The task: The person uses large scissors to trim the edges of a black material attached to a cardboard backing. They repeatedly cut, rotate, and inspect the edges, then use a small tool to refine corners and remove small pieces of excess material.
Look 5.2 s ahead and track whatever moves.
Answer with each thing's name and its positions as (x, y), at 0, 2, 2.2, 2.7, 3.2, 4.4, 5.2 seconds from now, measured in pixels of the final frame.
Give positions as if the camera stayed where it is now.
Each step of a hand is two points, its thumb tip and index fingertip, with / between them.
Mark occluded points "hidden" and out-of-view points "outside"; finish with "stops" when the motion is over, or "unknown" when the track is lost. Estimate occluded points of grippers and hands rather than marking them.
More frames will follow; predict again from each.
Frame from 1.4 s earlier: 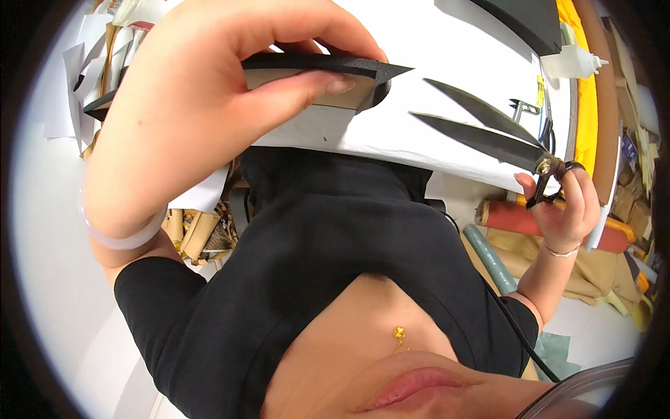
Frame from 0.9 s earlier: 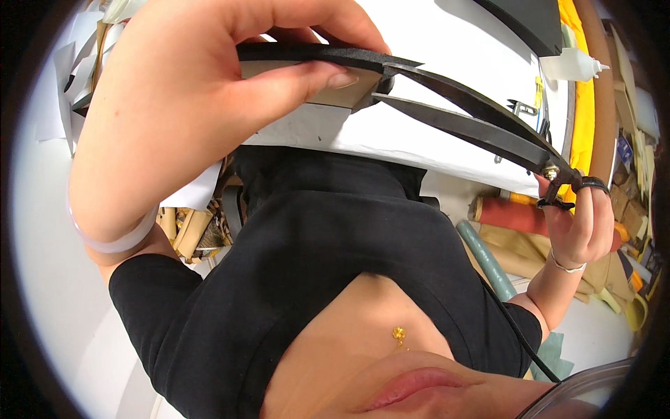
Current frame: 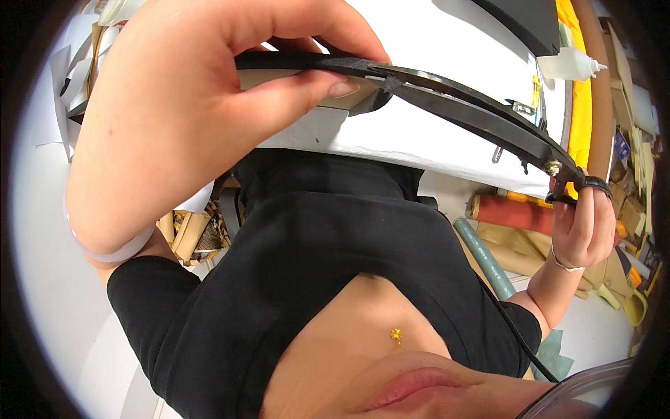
cardboard panel covered in black material: (251, 75) (170, 73) (145, 107) (187, 132) (187, 120) (189, 124) hidden
large black tailor's scissors: (529, 149) (526, 164) (466, 167) (452, 169) (458, 170) stops
left hand: (338, 88)/(392, 64) (185, 70)/outside (169, 87)/(145, 14) (189, 116)/(155, 69) (200, 106)/(163, 52) (196, 106)/(172, 50) unknown
right hand: (565, 178)/(584, 178) (460, 244)/(513, 215) (421, 254)/(484, 216) (412, 251)/(475, 230) (420, 245)/(479, 230) (421, 258)/(473, 225) (423, 252)/(471, 230)

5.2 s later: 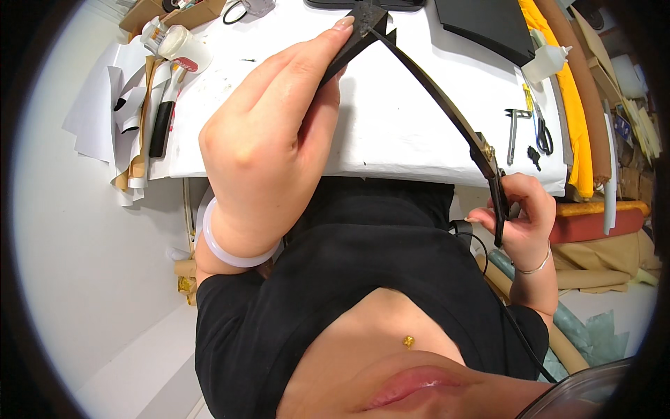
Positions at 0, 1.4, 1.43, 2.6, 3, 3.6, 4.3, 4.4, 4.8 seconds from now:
cardboard panel covered in black material: hidden (305, 72) (305, 72) (298, 74) (298, 77) (287, 78) stops
large black tailor's scissors: (476, 145) (522, 201) (521, 199) (525, 204) (524, 205) (520, 203) (524, 202) (524, 202) (520, 185)
small black material scrap: (392, 37) (539, 160) (538, 159) (540, 159) (539, 158) (540, 160) hidden hidden hidden
right hand: (467, 220)/(499, 191) (538, 223)/(516, 223) (538, 223)/(513, 223) (537, 227)/(515, 228) (537, 230)/(519, 230) (530, 227)/(506, 226) (533, 228)/(513, 227) (534, 227)/(512, 226) (509, 209)/(507, 211)

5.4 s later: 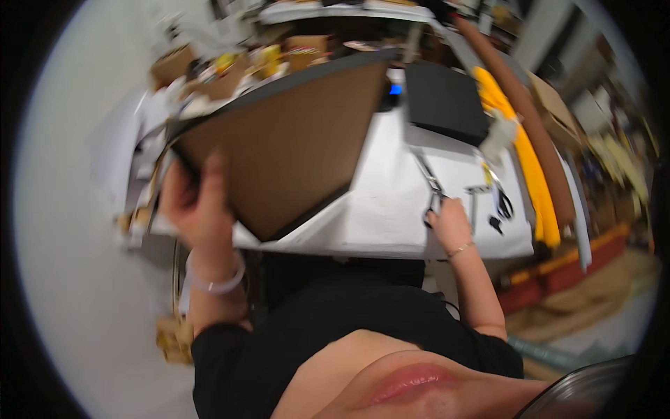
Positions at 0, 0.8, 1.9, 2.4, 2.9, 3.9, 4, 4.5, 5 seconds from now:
cardboard panel covered in black material: (288, 141) (319, 195) (273, 180) (267, 178) (263, 174) (257, 174) (257, 176) (262, 181) (267, 194)
left hand: (208, 161)/(199, 144) (254, 114)/(260, 101) (262, 176)/(228, 151) (265, 179)/(237, 158) (264, 177)/(237, 153) (266, 175)/(218, 142) (265, 175)/(219, 143) (265, 173)/(228, 144) (260, 175)/(256, 160)
right hand: (431, 214)/(443, 209) (380, 139)/(376, 127) (270, 156)/(262, 143) (263, 153)/(254, 144) (254, 149)/(246, 141) (264, 152)/(235, 146) (262, 155)/(233, 147) (278, 164)/(242, 152) (276, 185)/(232, 153)

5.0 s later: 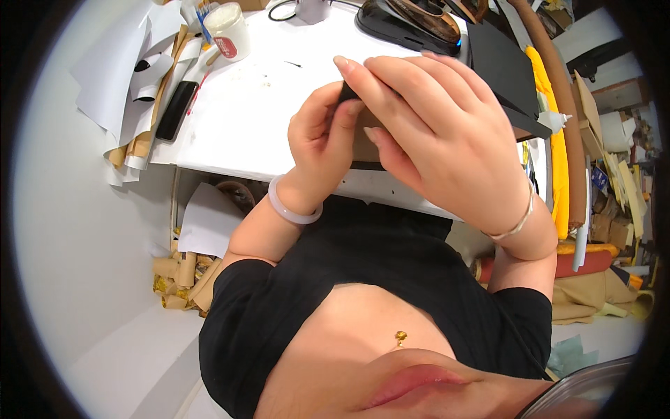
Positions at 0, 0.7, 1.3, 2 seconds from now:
cardboard panel covered in black material: (372, 136) (344, 107) (344, 92) (342, 111)
clothes iron: (419, 17) (419, 17) (427, 41) (440, 89)
left hand: (348, 105)/(347, 84) (383, 93)/(389, 78) (382, 95)/(388, 74) (376, 98)/(364, 86)
right hand: (395, 128)/(357, 70) (453, 7)/outside outside (494, 77)/(469, 62)

